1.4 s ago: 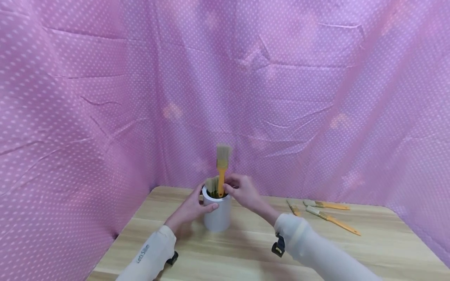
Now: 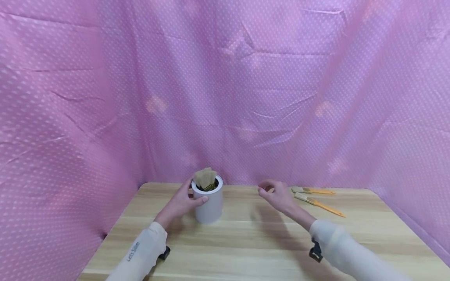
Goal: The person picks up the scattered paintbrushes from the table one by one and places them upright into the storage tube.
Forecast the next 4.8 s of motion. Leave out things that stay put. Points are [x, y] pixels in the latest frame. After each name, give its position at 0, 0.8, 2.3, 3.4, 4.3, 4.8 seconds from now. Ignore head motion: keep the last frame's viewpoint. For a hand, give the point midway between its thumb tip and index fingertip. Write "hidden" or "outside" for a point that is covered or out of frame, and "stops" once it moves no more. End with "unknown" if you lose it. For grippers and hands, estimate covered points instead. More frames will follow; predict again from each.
orange-handled paintbrush: [319, 205] [319, 205] [314, 206] [238, 177] [196, 170] hidden
right hand: [255, 188] [309, 197] [313, 206] [241, 177] [204, 176] [206, 179]

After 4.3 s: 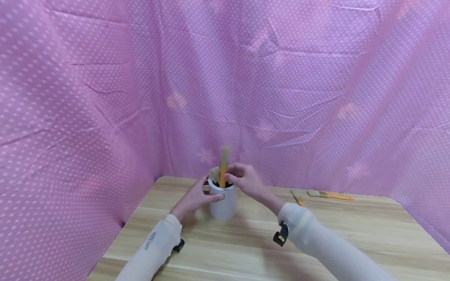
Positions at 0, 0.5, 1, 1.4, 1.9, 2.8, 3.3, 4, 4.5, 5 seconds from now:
orange-handled paintbrush: [330, 195] [330, 195] [330, 195] [330, 195] [330, 195] [332, 198] [332, 200] [306, 184] [276, 168] [251, 152]
right hand: [221, 175] [223, 178] [258, 181] [295, 188] [322, 193] [328, 201] [328, 202] [305, 188] [274, 170] [246, 156]

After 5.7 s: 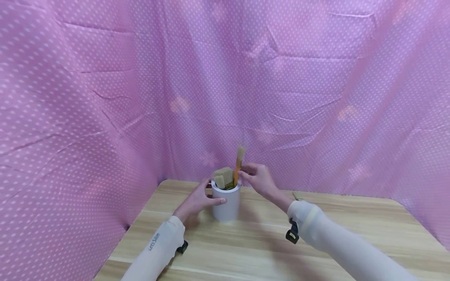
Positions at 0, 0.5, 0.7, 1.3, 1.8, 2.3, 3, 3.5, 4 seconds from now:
orange-handled paintbrush: [306, 209] [306, 209] [306, 209] [306, 209] [306, 209] [306, 209] [277, 194] [251, 167] [234, 166]
right hand: [235, 171] [253, 176] [270, 178] [304, 199] [304, 213] [303, 212] [276, 198] [248, 174] [230, 171]

